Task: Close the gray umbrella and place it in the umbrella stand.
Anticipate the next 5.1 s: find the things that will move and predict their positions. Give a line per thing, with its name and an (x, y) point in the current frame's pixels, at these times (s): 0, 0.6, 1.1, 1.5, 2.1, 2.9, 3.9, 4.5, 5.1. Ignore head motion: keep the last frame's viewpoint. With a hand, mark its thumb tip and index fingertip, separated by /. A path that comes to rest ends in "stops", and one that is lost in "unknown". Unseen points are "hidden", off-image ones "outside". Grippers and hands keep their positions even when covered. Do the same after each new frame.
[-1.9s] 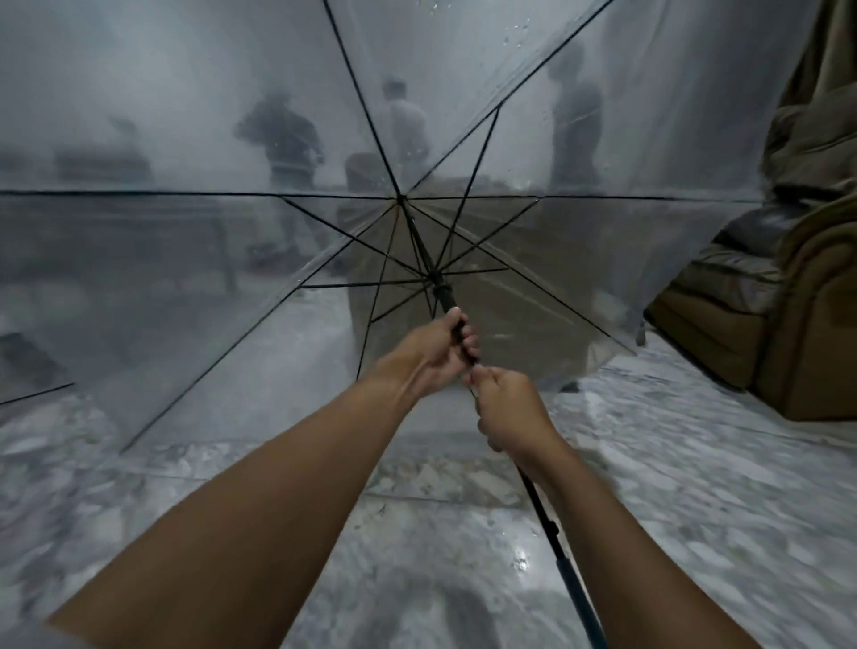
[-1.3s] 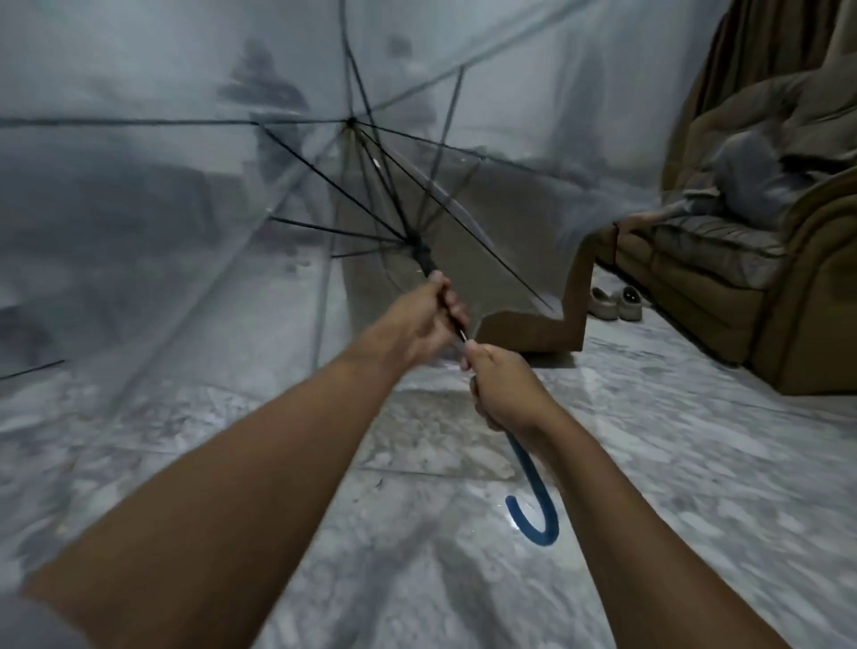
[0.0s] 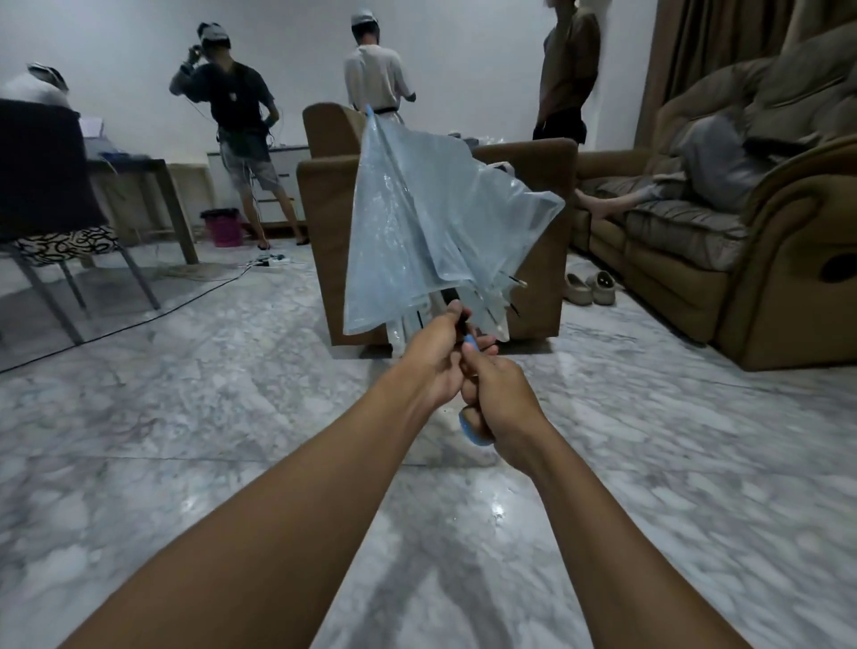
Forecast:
translucent gray umbrella with blue handle: (431, 241) (463, 234) (483, 111) outside hidden hidden hidden hidden hidden
left hand: (460, 306)/(475, 320) (499, 390)/(498, 411) (475, 75)/(486, 125) outside unknown
right hand: (466, 345)/(470, 372) (518, 334)/(500, 373) (592, 240)/(599, 301) outside unknown

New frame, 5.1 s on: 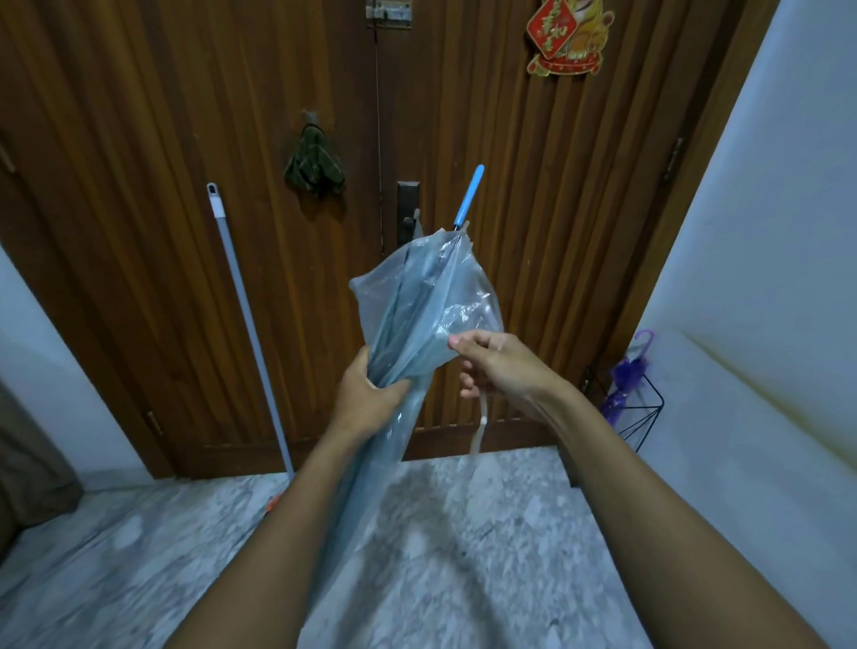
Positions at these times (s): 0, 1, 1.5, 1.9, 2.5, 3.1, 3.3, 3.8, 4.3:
translucent gray umbrella with blue handle: (392, 388) (408, 398) (412, 396) (397, 388) (399, 384) (400, 381) (398, 384) (408, 382) (403, 376)
left hand: (414, 378)/(397, 350) (405, 354)/(433, 367) (437, 372)/(416, 339) (413, 356)/(402, 325) (407, 357)/(422, 352) (428, 363)/(414, 338) (414, 354)/(408, 340) (416, 352)/(396, 337) (426, 356)/(410, 331)
right hand: (446, 337)/(444, 349) (427, 341)/(423, 356) (433, 333)/(434, 353) (427, 352)/(423, 360) (432, 326)/(426, 335) (418, 328)/(414, 336) (425, 335)/(414, 336) (437, 330)/(427, 340) (427, 327)/(415, 333)

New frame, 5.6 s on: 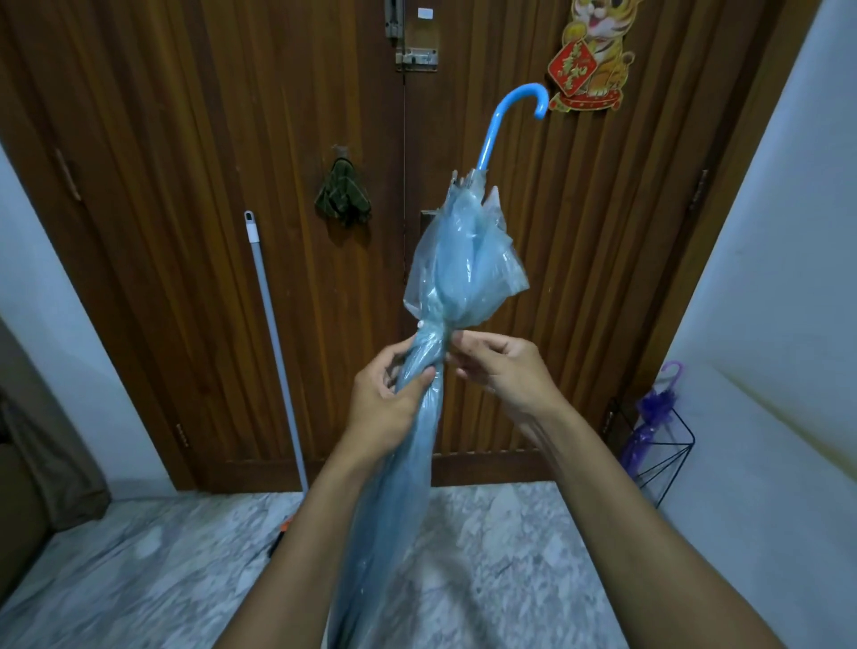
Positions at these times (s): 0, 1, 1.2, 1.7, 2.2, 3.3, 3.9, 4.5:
translucent gray umbrella with blue handle: (418, 388) (425, 394) (432, 396) (422, 390) (436, 409) (429, 399) (434, 410) (445, 409)
left hand: (435, 370)/(426, 337) (439, 376)/(434, 343) (440, 383)/(427, 348) (453, 384)/(442, 348) (451, 389)/(458, 366) (455, 380)/(435, 339) (461, 396)/(435, 349) (468, 394)/(452, 347)
right hand: (453, 336)/(445, 336) (456, 342)/(449, 339) (447, 347)/(443, 346) (443, 342)/(439, 342) (457, 351)/(453, 353) (450, 355)/(447, 352) (455, 367)/(448, 371) (458, 362)/(445, 361)

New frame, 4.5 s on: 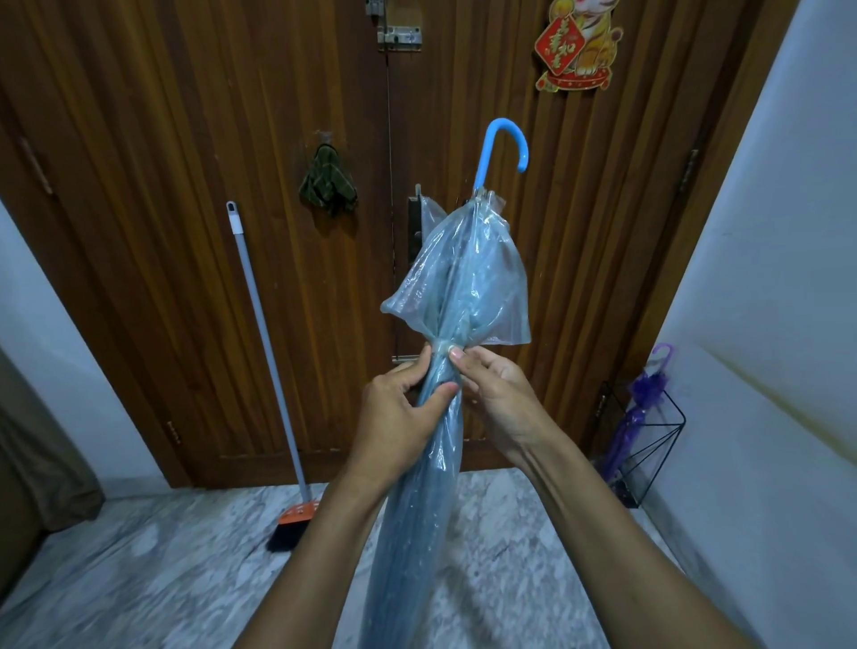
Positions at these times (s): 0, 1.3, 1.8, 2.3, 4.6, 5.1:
translucent gray umbrella with blue handle: (437, 399) (622, 373) (728, 363) (702, 311) (714, 297) (661, 369)
left hand: (459, 383)/(442, 335) (629, 340)/(625, 340) (742, 341)/(741, 331) (736, 294)/(722, 270) (709, 304)/(695, 301) (667, 357)/(652, 350)
right hand: (449, 351)/(435, 350) (643, 319)/(666, 305) (746, 325)/(768, 297) (745, 272)/(777, 248) (718, 284)/(721, 278) (671, 360)/(673, 355)

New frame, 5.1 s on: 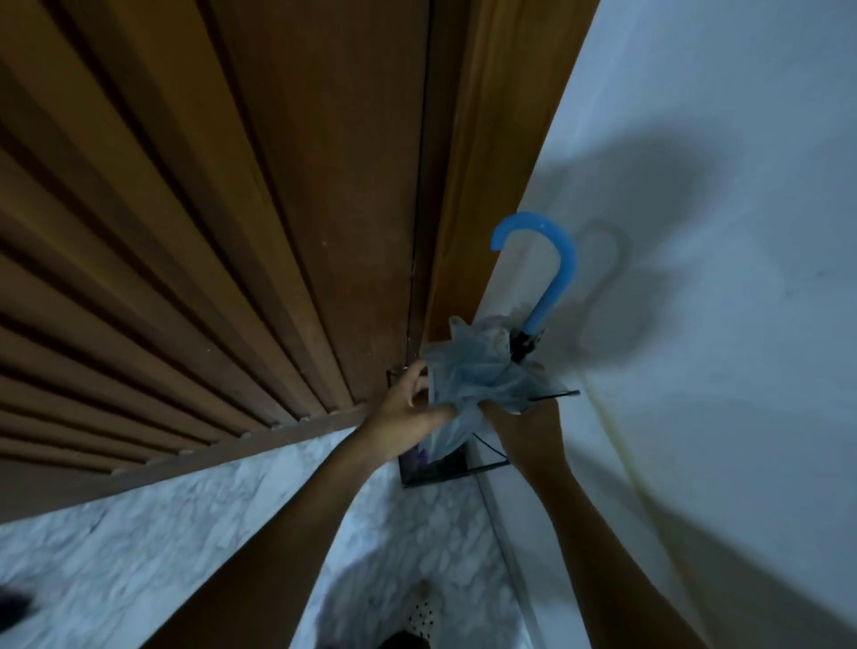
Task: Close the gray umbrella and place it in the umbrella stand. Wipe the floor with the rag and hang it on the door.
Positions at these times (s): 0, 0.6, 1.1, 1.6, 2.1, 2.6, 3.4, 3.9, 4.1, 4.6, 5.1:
translucent gray umbrella with blue handle: (475, 381) (453, 425) (452, 429) (441, 408) stops
left hand: (464, 408)/(448, 363) (452, 420)/(445, 404) (449, 420)/(434, 396) (388, 402)/(389, 391) unknown
right hand: (482, 399)/(487, 387) (471, 433)/(474, 413) (477, 424)/(501, 405) (449, 410)/(457, 391) unknown

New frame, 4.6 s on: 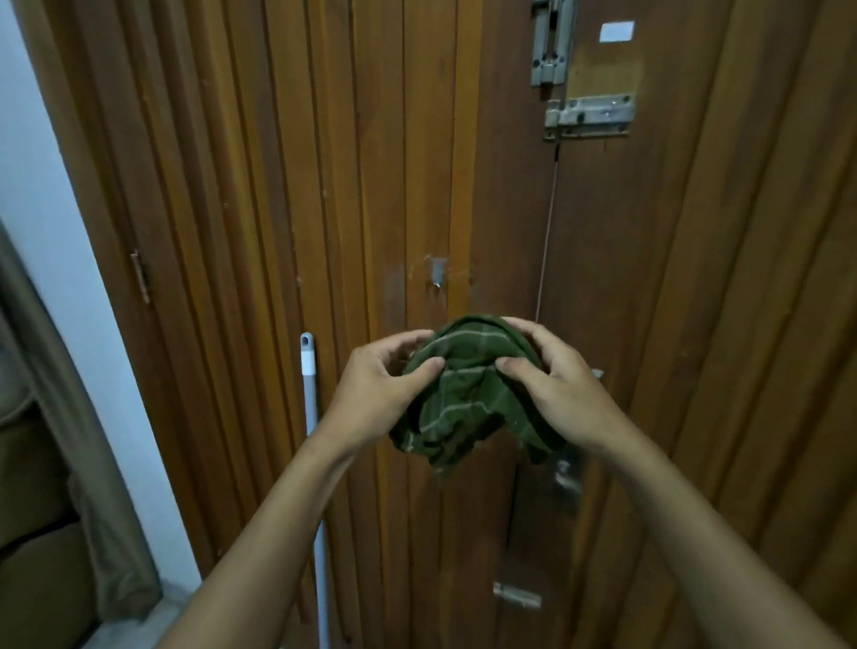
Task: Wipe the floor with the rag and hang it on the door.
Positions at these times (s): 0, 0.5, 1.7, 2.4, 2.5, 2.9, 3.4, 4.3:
green checked rag: (469, 385) outside outside outside outside outside outside outside
left hand: (442, 360)/(441, 335) (661, 603)/(665, 592) outside outside outside outside stops
right hand: (494, 352)/(487, 324) outside outside outside outside outside outside outside

